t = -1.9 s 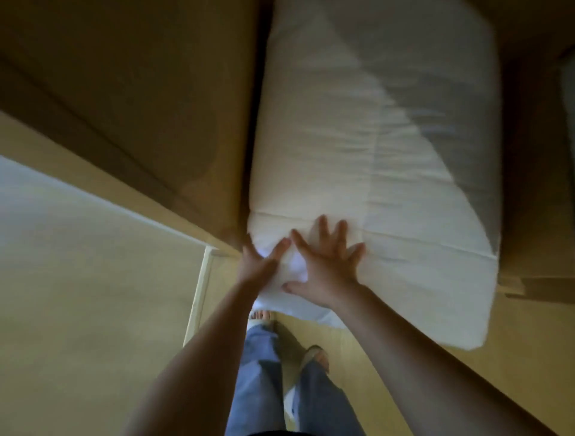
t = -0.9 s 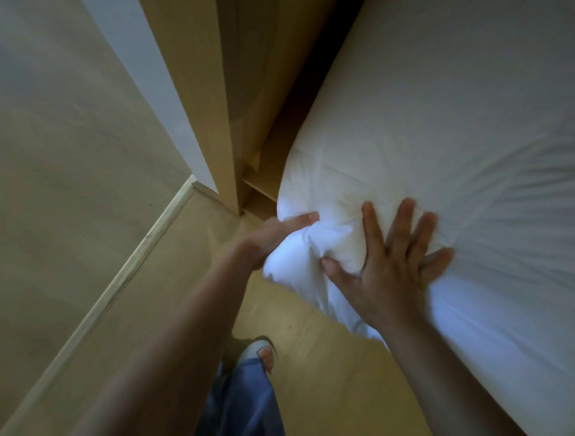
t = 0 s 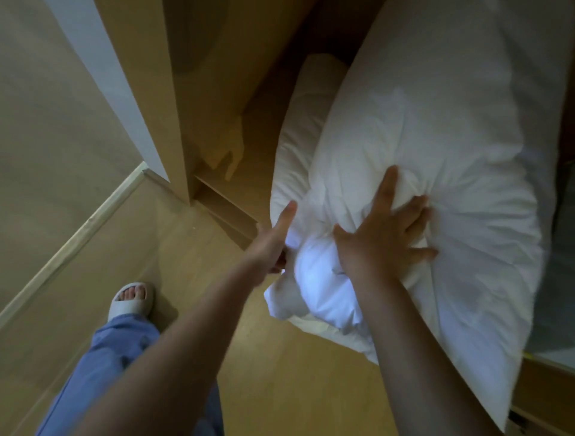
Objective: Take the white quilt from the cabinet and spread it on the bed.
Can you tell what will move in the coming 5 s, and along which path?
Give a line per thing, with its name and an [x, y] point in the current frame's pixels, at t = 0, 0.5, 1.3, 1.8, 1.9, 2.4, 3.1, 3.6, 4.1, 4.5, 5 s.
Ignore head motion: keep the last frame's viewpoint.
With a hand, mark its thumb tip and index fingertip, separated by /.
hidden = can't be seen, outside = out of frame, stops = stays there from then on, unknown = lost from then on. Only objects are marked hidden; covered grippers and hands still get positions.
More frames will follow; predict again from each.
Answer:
white quilt: [431, 180] [417, 197] [262, 378] hidden hidden hidden hidden hidden hidden hidden hidden
left hand: [297, 198]/[289, 239] [294, 195]/[278, 215] [71, 379]/outside unknown
right hand: [330, 221]/[400, 166] [333, 229]/[382, 187] outside unknown

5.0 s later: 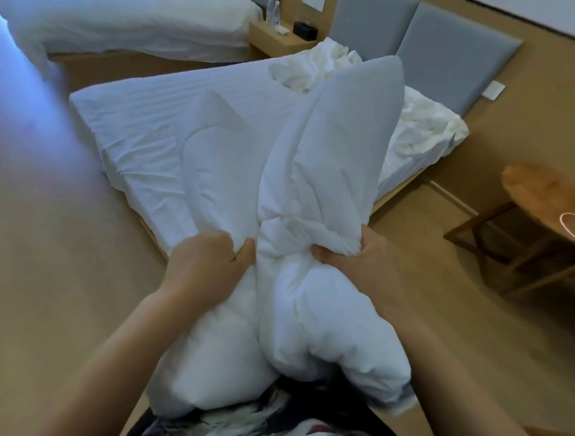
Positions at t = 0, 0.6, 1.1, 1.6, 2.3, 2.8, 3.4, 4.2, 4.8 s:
white quilt: [279, 225] [312, 83] [277, 48] [251, 99] [262, 108] [248, 120] [290, 113] [290, 118] [362, 72]
left hand: [253, 232]/[222, 260] [295, 92]/[278, 112] [264, 73]/[266, 82] [242, 114]/[245, 129] [248, 128]/[216, 125] [257, 115]/[251, 127] [332, 97]/[310, 103] [309, 125]/[288, 149] [385, 72]/[379, 74]
right hand: [311, 241]/[327, 238] [333, 90]/[341, 91] [299, 57]/[304, 53] [271, 100]/[274, 101] [281, 105]/[283, 98] [272, 114]/[277, 106] [338, 97]/[336, 98] [330, 123]/[321, 115] [390, 62]/[381, 63]

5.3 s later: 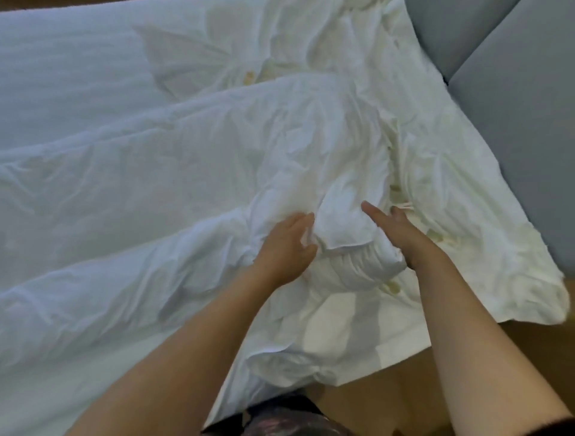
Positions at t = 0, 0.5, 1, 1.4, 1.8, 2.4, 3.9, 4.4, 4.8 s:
white quilt: [198, 207] [236, 196] [163, 213] [98, 225] [98, 225] outside outside outside outside
left hand: [316, 241]/[312, 210] [423, 236]/[415, 191] [211, 293]/[206, 260] outside outside outside outside outside outside
right hand: [362, 201]/[391, 206] [444, 200]/[437, 198] [300, 249]/[308, 229] [33, 370]/[64, 322] outside outside outside outside outside

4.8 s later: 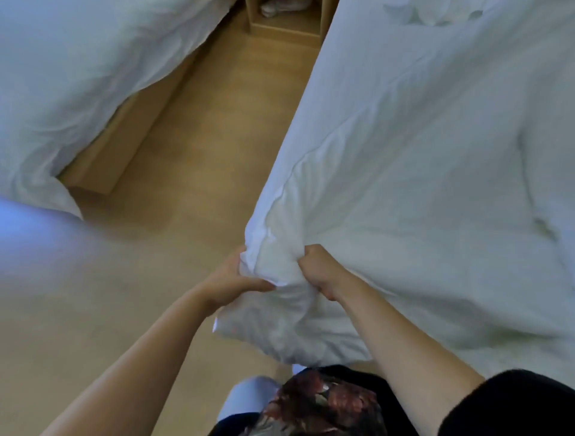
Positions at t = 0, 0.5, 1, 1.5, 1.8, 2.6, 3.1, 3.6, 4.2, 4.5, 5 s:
white quilt: [431, 189] [437, 162] [438, 108] [430, 69] [432, 39] [470, 10] [460, 5] [440, 1] outside outside [432, 39]
left hand: [278, 285]/[269, 249] [294, 192]/[300, 195] [341, 79]/[335, 100] [326, 62]/[333, 70] outside/[368, 19] outside outside outside outside outside [354, 63]/[378, 67]
right hand: [291, 264]/[280, 263] [319, 200]/[318, 205] [313, 127]/[306, 130] [346, 40]/[383, 47] [334, 33]/[332, 37] outside/[383, 3] outside outside outside [387, 1]/[399, 8] [360, 53]/[379, 69]

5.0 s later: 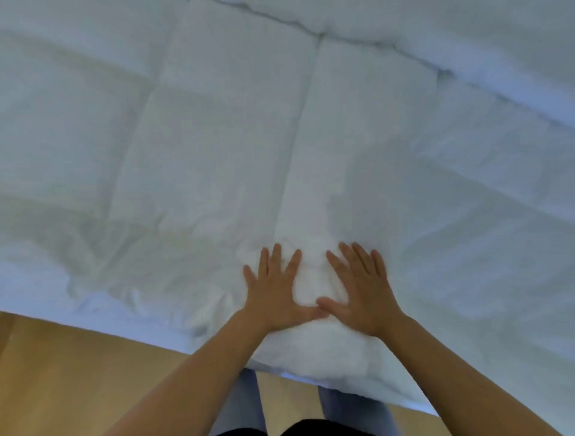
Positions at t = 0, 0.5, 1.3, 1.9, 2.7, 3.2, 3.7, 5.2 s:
white quilt: [305, 153] [406, 245] [514, 280] [548, 293] outside outside outside outside
left hand: [327, 306]/[298, 247] [376, 386]/[402, 311] [508, 425]/[523, 364] [554, 419]/[523, 364] outside outside outside outside
right hand: [313, 297]/[326, 251] [426, 334]/[417, 320] [571, 435]/[565, 393] outside outside outside outside outside

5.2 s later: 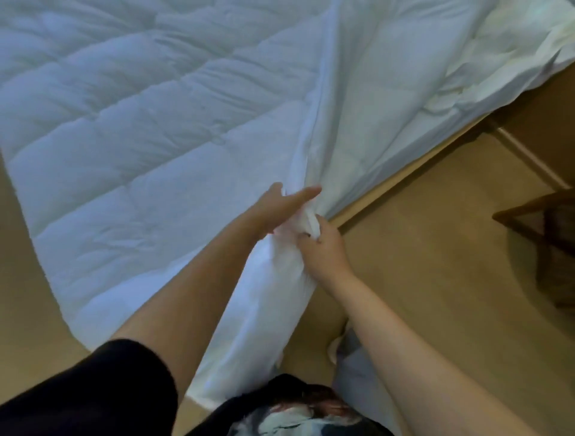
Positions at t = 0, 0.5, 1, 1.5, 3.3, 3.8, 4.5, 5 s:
white quilt: [216, 135] [335, 98] [365, 22] outside outside [274, 70] [396, 65] [396, 65]
crumpled white duvet cover: [512, 54] [512, 54] [512, 54] [512, 54] [512, 54] [512, 54] outside outside
left hand: [317, 187]/[294, 192] [447, 264]/[422, 258] [457, 83]/[457, 78] [410, 60]/[391, 96] [299, 78]/[281, 59] [364, 79]/[348, 81] [450, 40]/[427, 45] [455, 26]/[438, 22]
right hand: [298, 231]/[290, 219] [414, 160]/[405, 152] [465, 64]/[462, 74] [457, 76]/[441, 77] [223, 113]/[203, 132] [367, 32]/[365, 33] [454, 29]/[451, 28] [481, 4]/[487, 1]

